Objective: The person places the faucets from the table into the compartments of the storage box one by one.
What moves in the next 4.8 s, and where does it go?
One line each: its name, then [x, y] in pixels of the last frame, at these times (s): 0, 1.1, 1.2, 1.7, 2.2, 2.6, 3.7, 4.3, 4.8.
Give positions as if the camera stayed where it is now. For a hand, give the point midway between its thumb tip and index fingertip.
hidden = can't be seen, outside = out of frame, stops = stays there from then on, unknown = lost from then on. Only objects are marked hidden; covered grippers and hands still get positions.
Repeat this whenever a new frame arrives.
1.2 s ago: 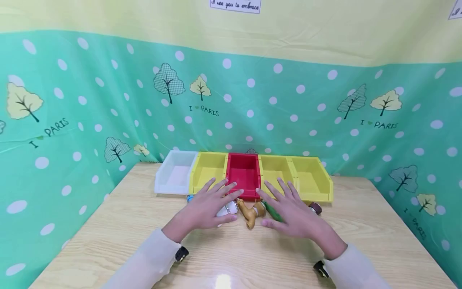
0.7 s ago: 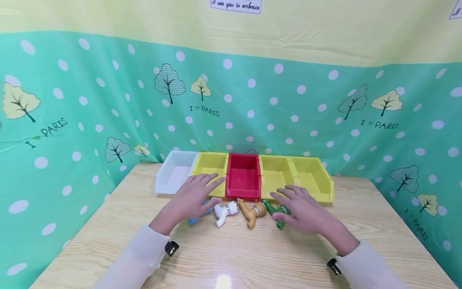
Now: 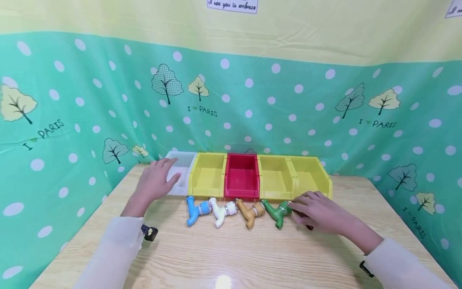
dark brown faucet: [306, 218] [304, 214] [304, 214] [300, 217] [302, 215] [309, 198] [307, 176] [302, 178] [300, 180]
left hand: [174, 167] [152, 173] stops
right hand: [291, 216] [306, 225] [306, 225] [301, 229] [307, 226] [311, 211] [309, 185] stops

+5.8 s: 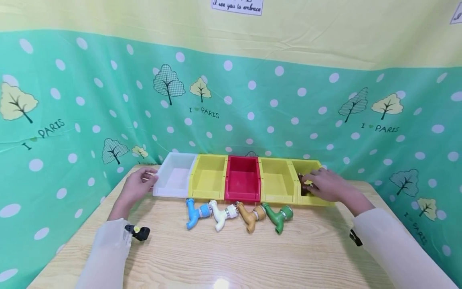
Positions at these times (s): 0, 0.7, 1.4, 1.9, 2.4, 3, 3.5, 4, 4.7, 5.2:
green faucet: [279, 217] [279, 217] [279, 217] [276, 218] [275, 219] [275, 219] [278, 217] [280, 197] [273, 178] [272, 178]
right hand: [304, 187] [292, 205] [280, 221] [275, 225] [277, 230] [275, 233] [279, 235] [281, 213] [270, 191] [268, 188]

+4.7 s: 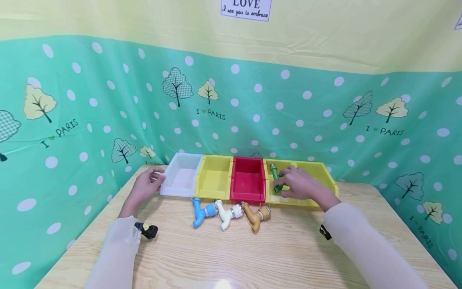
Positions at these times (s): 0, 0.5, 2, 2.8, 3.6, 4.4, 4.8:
right hand: [275, 192] [273, 189] [272, 193] [276, 193] [261, 214] [253, 230] [251, 232]

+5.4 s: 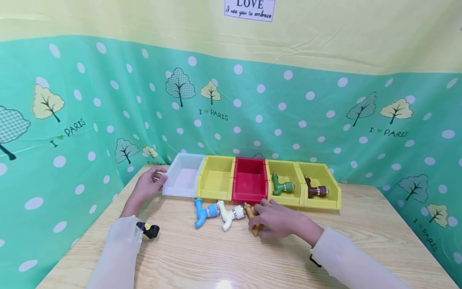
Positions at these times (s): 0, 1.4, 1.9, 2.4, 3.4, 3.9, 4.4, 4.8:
tan orange faucet: [253, 219] [255, 188] [249, 178] [245, 175] [245, 178] [245, 180] [245, 182] [245, 184]
right hand: [253, 235] [255, 207] [247, 194] [239, 188] [238, 187] [241, 191] [242, 191] [239, 186]

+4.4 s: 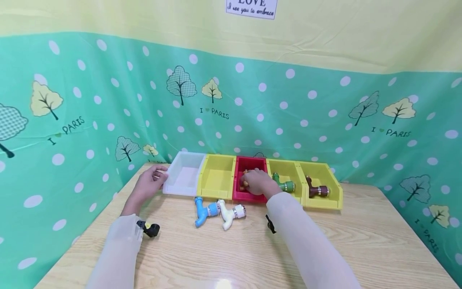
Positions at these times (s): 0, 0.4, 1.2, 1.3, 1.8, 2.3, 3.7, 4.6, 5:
left hand: [162, 173] [162, 173] [162, 174] [162, 174] [162, 174] [162, 174] [162, 174] [191, 179] [202, 199]
right hand: [243, 190] [240, 186] [257, 180] [261, 180] [283, 178] [308, 179] [342, 193] stops

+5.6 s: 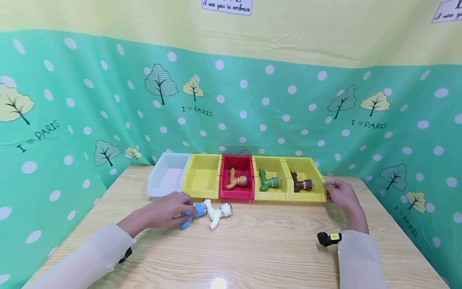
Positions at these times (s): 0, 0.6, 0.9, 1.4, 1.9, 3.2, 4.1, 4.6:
blue faucet: [192, 213] [194, 211] [195, 212] [198, 204] [204, 184] [209, 174] [209, 176] [207, 180]
left hand: [190, 222] [191, 225] [192, 226] [192, 218] [198, 198] [205, 186] stops

